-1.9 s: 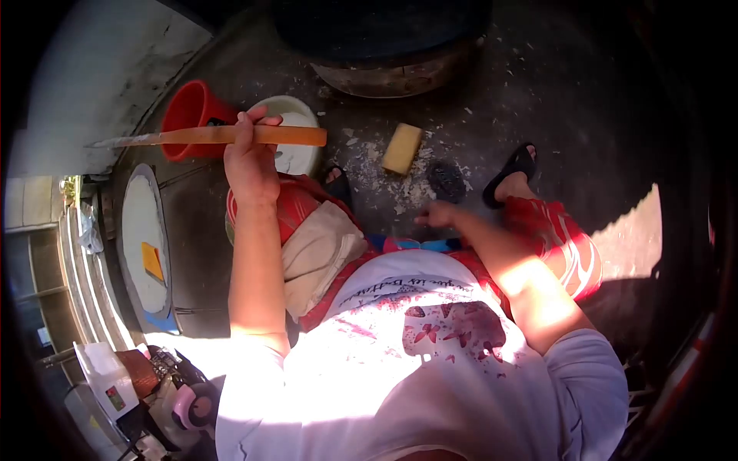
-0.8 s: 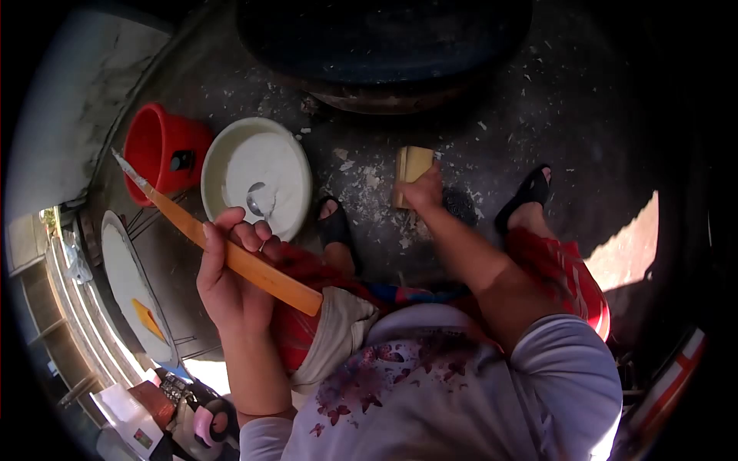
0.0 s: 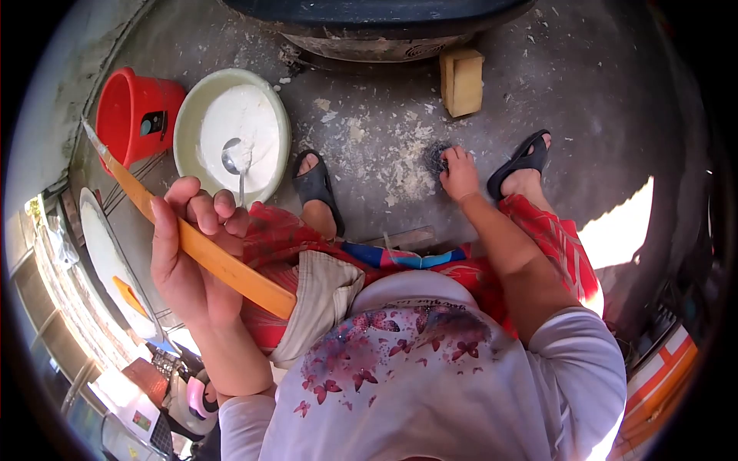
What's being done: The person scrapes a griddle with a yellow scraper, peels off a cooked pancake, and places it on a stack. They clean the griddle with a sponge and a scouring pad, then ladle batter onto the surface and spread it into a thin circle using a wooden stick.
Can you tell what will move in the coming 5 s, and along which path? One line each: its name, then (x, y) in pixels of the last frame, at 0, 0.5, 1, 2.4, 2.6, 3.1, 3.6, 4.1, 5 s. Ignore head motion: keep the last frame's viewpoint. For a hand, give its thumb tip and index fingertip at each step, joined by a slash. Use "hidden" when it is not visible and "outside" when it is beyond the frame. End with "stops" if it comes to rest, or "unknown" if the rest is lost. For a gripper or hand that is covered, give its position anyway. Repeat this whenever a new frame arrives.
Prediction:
long flat wooden stick: (182, 234) (178, 242) (160, 228) (151, 179) (168, 181) (194, 202) (163, 264) (234, 118) (140, 74)
steel wool scouring pad: (442, 161) (415, 136) (389, 133) (414, 184) (455, 140) (412, 118) (408, 139) stops
small stool with blue and pink straps: (404, 256) (404, 256) (404, 256) (404, 256) (404, 256) (404, 256) (382, 253) (394, 237) (419, 204)
left hand: (152, 204)/(189, 179) (145, 214)/(180, 188) (143, 219)/(175, 201) (145, 185)/(172, 172) (155, 175)/(188, 163) (171, 178)/(220, 149) (145, 239)/(180, 191) (203, 88)/(265, 58) (160, 38)/(213, 14)
right hand: (446, 174)/(443, 156) (423, 152)/(414, 143) (393, 145)/(381, 135) (424, 189)/(405, 186) (452, 147)/(436, 139) (416, 121)/(403, 104) (384, 267)/(389, 250) (407, 260)/(407, 254) (401, 205)/(415, 199)

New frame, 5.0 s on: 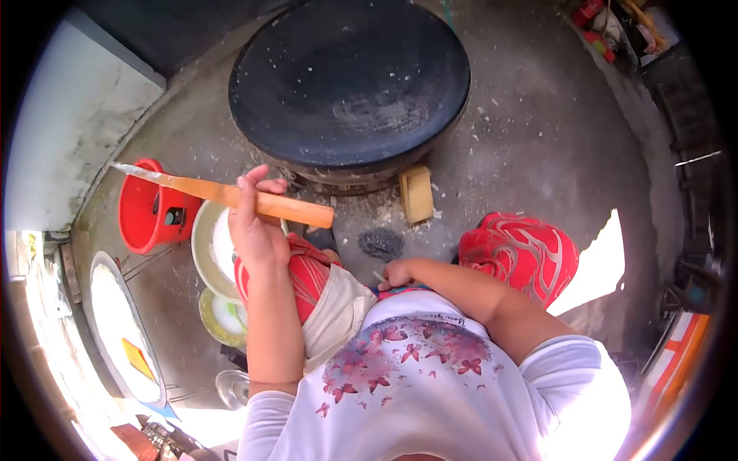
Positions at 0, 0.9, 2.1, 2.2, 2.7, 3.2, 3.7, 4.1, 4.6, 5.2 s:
long flat wooden stick: (225, 195) (283, 99) (263, 165) (263, 165) (255, 174) (250, 184) (221, 229) (216, 269) (217, 276) (219, 266)
large pale green batter basin: (228, 244) (228, 244) (232, 215) (233, 208) stops
small green bowl: (228, 315) (228, 315) (228, 315) (228, 315) (225, 313) (224, 297) (223, 287) stops
green plastic spatula: (240, 321) (240, 321) (240, 321) (240, 321) (240, 321) (240, 321) (224, 307) (227, 303) (223, 305) (220, 298)
left hand: (239, 179)/(264, 170) (233, 271)/(218, 263) (238, 266)/(237, 261) (240, 258)/(238, 254) (252, 319)/(254, 318) (252, 301)/(252, 309) (246, 297)/(235, 296) (248, 315)/(249, 313) stops
right hand: (378, 292)/(389, 287) (381, 173)/(375, 169) (327, 195)/(327, 194) (326, 195)/(326, 195) (317, 198)/(318, 195) (313, 202)/(314, 197) (261, 208)/(253, 200) (224, 252)/(227, 250) (226, 261)/(227, 259) (232, 253)/(231, 254)

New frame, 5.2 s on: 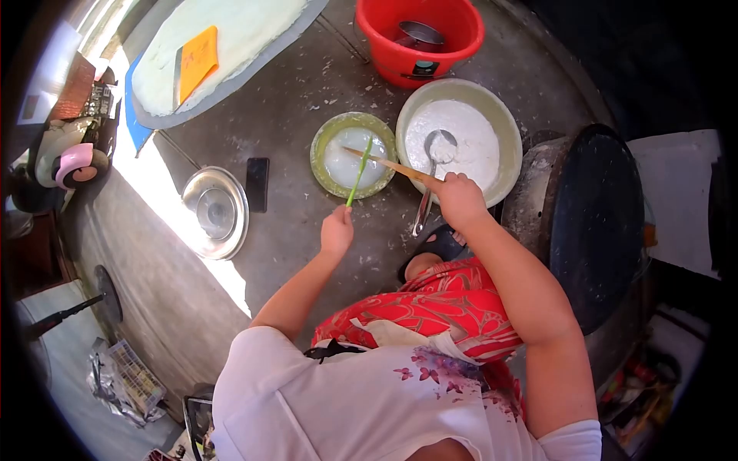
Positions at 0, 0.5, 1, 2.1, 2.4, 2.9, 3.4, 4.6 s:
long flat wooden stick: (415, 174) (419, 168) (460, 177) (568, 257) (567, 265) (566, 265) (570, 263) (556, 269)
metal ladle: (431, 173) (431, 173) (431, 173) (465, 183) (472, 176) (439, 163) (481, 193) (501, 191)
green plastic spatula: (360, 173) (373, 172) (357, 176) (527, 254) stops
left hand: (347, 207)/(346, 211) (354, 209)/(355, 212) (357, 194)/(338, 183) (438, 191)/(429, 186) (449, 181)/(440, 180) (414, 177)/(406, 174) (450, 194)/(457, 206) (465, 205)/(469, 206)
right hand: (445, 196)/(438, 190) (444, 189)/(433, 179) (507, 205)/(495, 187) (553, 343)/(562, 326) (551, 350)/(560, 333) (549, 351)/(558, 335) (554, 349)/(555, 337) (534, 345)/(537, 334)

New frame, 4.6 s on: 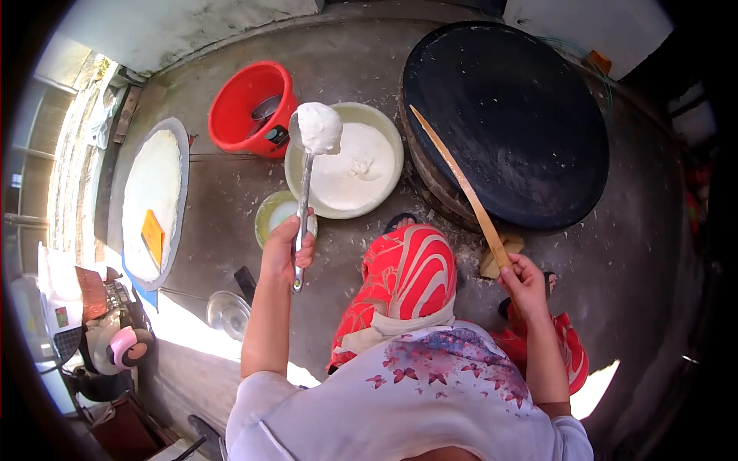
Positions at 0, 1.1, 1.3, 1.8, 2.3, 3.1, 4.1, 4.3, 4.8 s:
long flat wooden stick: (466, 187) (485, 110) (484, 110) (505, 114) (485, 85) (491, 80) (502, 62) (496, 82) (530, 64)
metal ladle: (306, 190) (433, 87) (430, 86) (433, 61) (429, 27) (360, 185) (363, 191) stops
left hand: (296, 218)/(310, 213) (428, 123)/(428, 112) (427, 126)/(422, 111) (422, 79)/(428, 81) (396, 53)/(425, 43) (345, 209)/(359, 199) (350, 210)/(363, 204) stops
right hand: (503, 269)/(504, 256) (519, 174)/(517, 148) (517, 174)/(517, 147) (541, 188)/(539, 162) (516, 140)/(514, 119) (521, 133)/(518, 112) (521, 112)/(520, 90) (513, 128)/(515, 105) (544, 110)/(546, 92)

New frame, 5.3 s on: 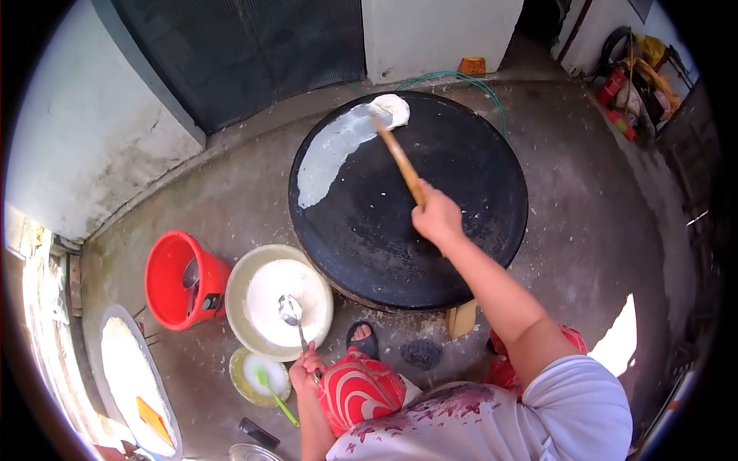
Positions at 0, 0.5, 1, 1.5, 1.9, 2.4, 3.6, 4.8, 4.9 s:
long flat wooden stick: (401, 159) (418, 157) (446, 150) (422, 150) (478, 174) (486, 152) (424, 171) (404, 203) (385, 213)
metal ladle: (302, 337) (302, 335) (300, 334) (296, 333) (280, 335) (276, 347) stops
left hand: (302, 351)/(310, 342) (302, 349)/(311, 341) (299, 349)/(309, 342) (297, 349)/(305, 340) (282, 355)/(289, 341) (275, 367)/(287, 350) (280, 357)/(294, 347) stops
right hand: (421, 206)/(424, 177) (441, 204)/(440, 175) (457, 198)/(464, 170) (438, 202)/(443, 174) (494, 213)/(495, 199) (511, 181)/(502, 172) (454, 196)/(449, 188) (440, 234)/(434, 227) (422, 238)/(415, 228)

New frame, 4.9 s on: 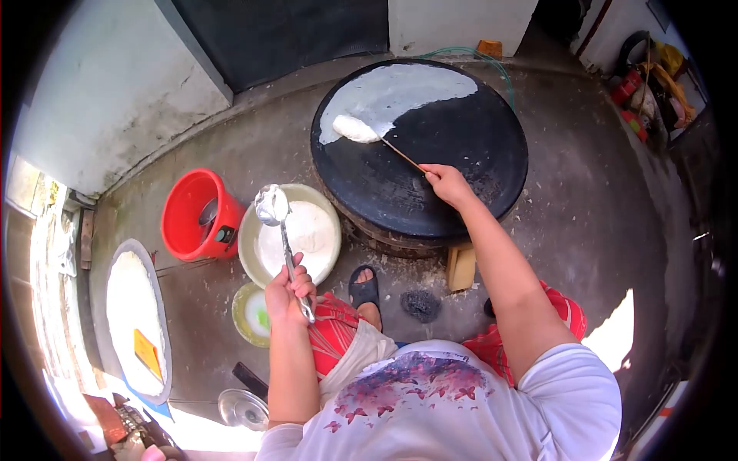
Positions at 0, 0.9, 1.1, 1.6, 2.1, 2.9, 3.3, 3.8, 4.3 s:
long flat wooden stick: (395, 150) (389, 209) (400, 222) (343, 207) (354, 240) (374, 258) (387, 256) (418, 250) (468, 242)
metal ladle: (287, 250) (281, 256) (271, 266) (265, 270) (266, 273) (270, 273) (273, 271) (280, 270) (286, 267)
left hand: (284, 265)/(297, 255) (279, 269)/(292, 258) (268, 278)/(282, 267) (264, 284)/(277, 273) (264, 285)/(277, 275) (267, 281)/(281, 274) (270, 280)/(284, 274) (274, 276)/(288, 272) (280, 272)/(295, 268)
right hand: (427, 174)/(421, 166) (430, 246)/(427, 231) (431, 275)/(432, 255) (346, 234)/(352, 201) (348, 267)/(363, 231) (370, 288)/(386, 253) (386, 287)/(401, 252) (416, 279)/(423, 246) (467, 266)/(476, 239)

